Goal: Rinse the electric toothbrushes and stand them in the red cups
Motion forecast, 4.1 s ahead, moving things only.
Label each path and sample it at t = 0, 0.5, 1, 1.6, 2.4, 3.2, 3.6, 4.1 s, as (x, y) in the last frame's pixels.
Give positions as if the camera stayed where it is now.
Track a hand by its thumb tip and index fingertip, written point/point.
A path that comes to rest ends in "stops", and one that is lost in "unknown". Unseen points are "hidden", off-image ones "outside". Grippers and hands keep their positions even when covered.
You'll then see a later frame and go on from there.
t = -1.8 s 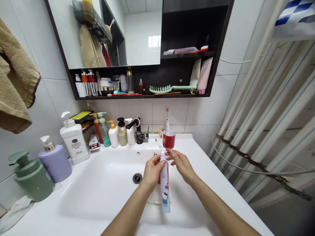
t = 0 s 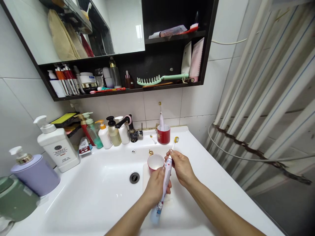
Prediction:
Hello Kitty electric toothbrush handle: (163, 188) (164, 194) (164, 194) (154, 186) (151, 180) (169, 197) (169, 198) (166, 196)
white brush head with yellow bristles: (174, 144) (174, 145) (172, 145) (159, 142) (146, 141) stops
white brush head with yellow bristles: (153, 139) (153, 139) (153, 139) (153, 139) hidden (177, 148) (174, 148) (172, 147)
left hand: (164, 165)/(171, 176) (164, 165)/(173, 178) (161, 164)/(172, 175) (152, 158)/(159, 166) (147, 156)/(157, 164) (165, 172)/(176, 184) (166, 172)/(176, 184) (161, 169)/(173, 181)
right hand: (170, 149)/(168, 156) (171, 149)/(169, 156) (168, 151)/(166, 154) (157, 146)/(157, 146) unknown

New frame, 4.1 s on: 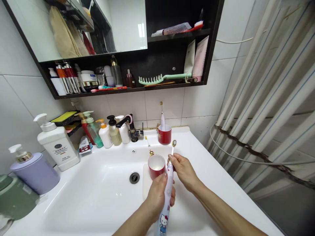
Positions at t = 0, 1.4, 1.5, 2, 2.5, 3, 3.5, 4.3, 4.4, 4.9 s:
Hello Kitty electric toothbrush handle: (166, 199) (151, 175) (151, 179) (150, 175) (150, 176) (154, 181) (153, 182) (154, 178) (155, 181) (160, 183)
white brush head with yellow bristles: (173, 148) (129, 144) (130, 144) (128, 146) (130, 146) (134, 143) (134, 144) (134, 144) (136, 144) (141, 140)
left hand: (162, 170)/(174, 182) (137, 150)/(139, 154) (137, 150)/(140, 154) (135, 150)/(138, 154) (137, 150)/(141, 155) (141, 151)/(145, 155) (140, 152)/(144, 155) (141, 152)/(145, 154) (142, 153)/(145, 155) (143, 153)/(151, 153)
right hand: (169, 154)/(171, 165) (151, 183)/(147, 175) (151, 182)/(146, 178) (152, 183)/(148, 180) (151, 182)/(149, 180) (153, 177)/(151, 184) (152, 177)/(152, 187) (152, 179)/(151, 179) (151, 179)/(151, 183) (158, 168)/(150, 177)

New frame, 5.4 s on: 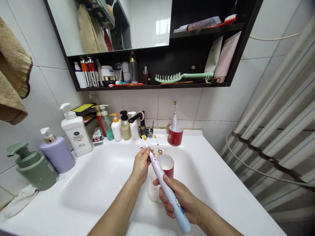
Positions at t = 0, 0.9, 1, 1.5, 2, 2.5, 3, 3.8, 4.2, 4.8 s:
Hello Kitty electric toothbrush handle: (167, 188) (173, 176) (176, 174) (186, 184) (188, 182) (189, 184) (179, 173) (167, 192) (165, 186) (168, 188)
white brush head with yellow bristles: (146, 142) (169, 131) (174, 130) (205, 142) (208, 142) (207, 142) (176, 130) (145, 144) (143, 144) (149, 143)
right hand: (165, 174)/(154, 182) (172, 165)/(165, 171) (176, 163)/(169, 165) (203, 148)/(195, 148) (203, 147)/(198, 151) (203, 147)/(199, 152) (172, 170)/(171, 172) (159, 184)/(161, 189) (159, 183)/(160, 186) (161, 181)/(160, 185)

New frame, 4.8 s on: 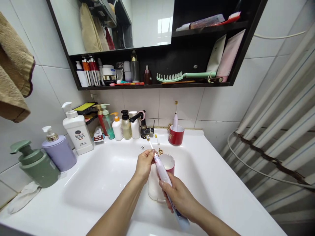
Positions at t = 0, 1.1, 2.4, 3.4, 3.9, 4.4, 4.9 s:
Hello Kitty electric toothbrush handle: (168, 187) (169, 189) (175, 155) (199, 137) (198, 126) stops
pink and blue electric toothbrush handle: (175, 122) (175, 122) (175, 122) (175, 122) (175, 122) (176, 138) (175, 148)
red cup with gold ornament: (167, 166) (167, 166) (165, 169) (198, 156) (197, 142) stops
red cup with gold ornament: (176, 135) (176, 135) (176, 135) (176, 135) (176, 135) (178, 154) (171, 175)
white brush head with yellow bristles: (150, 142) (151, 142) (182, 117) (200, 111) (199, 109) stops
white brush head with yellow bristles: (176, 106) (176, 106) (176, 106) (176, 106) (176, 106) (178, 117) (188, 115)
left hand: (156, 149)/(157, 154) (156, 150)/(159, 156) (157, 153)/(159, 153) (199, 156)/(201, 155) (195, 138)/(197, 134) (178, 155)/(177, 154) (167, 180)/(171, 175)
right hand: (161, 181)/(161, 184) (162, 178)/(161, 184) (172, 151)/(168, 153) (197, 133)/(194, 140) (196, 126)/(194, 127) (181, 135)/(181, 133) (176, 140)/(174, 141)

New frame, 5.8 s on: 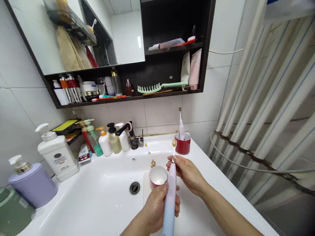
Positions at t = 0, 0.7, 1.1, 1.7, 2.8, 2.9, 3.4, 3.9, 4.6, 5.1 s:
pink and blue electric toothbrush handle: (170, 199) (171, 202) (170, 202) (166, 202) (152, 185) (152, 185) (169, 200) (170, 201) (169, 204) (170, 205)
white brush head with yellow bristles: (148, 148) (148, 148) (148, 148) (148, 148) (148, 148) (146, 147) (183, 155) (181, 154) (181, 153) (178, 153)
white brush head with yellow bristles: (174, 149) (176, 150) (177, 149) (178, 150) hidden hidden (152, 147) stops
left hand: (166, 181)/(177, 189) (169, 183)/(177, 193) (169, 183)/(176, 194) (166, 180)/(174, 192) (146, 167)/(155, 174) (147, 168)/(155, 174) (166, 183)/(175, 193) (170, 184)/(177, 194) (169, 185)/(177, 196) (169, 186)/(174, 196)
right hand: (174, 155)/(169, 159) (175, 156)/(173, 161) (175, 156)/(173, 161) (175, 156)/(173, 160) (145, 146)/(146, 144) (145, 145)/(146, 144) (179, 153)/(179, 156) (179, 153)/(179, 157) (178, 154)/(178, 158) (174, 157)/(173, 164)

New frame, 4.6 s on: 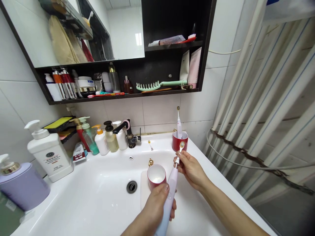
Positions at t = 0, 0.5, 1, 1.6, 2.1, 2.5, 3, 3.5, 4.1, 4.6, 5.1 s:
pink and blue electric toothbrush handle: (168, 202) (169, 203) (169, 201) (148, 189) (151, 194) (152, 190) (154, 196) stops
white brush head with yellow bristles: (180, 151) (176, 151) (174, 150) (126, 152) (131, 151) (130, 152) (133, 152) (133, 152) (135, 151) stops
left hand: (168, 183)/(175, 193) (168, 184)/(173, 194) (166, 183)/(173, 193) (128, 158)/(133, 157) (136, 160)/(139, 163) (134, 159)/(139, 160) (139, 161)/(142, 165) (136, 159)/(141, 163) (139, 160)/(144, 161) stops
right hand: (177, 152)/(177, 156) (173, 155)/(172, 162) (171, 156)/(169, 165) (148, 194)/(145, 185) (149, 188)/(148, 199) (150, 190)/(149, 195) (150, 189)/(149, 198) (150, 188)/(150, 199) (150, 187)/(148, 198) stops

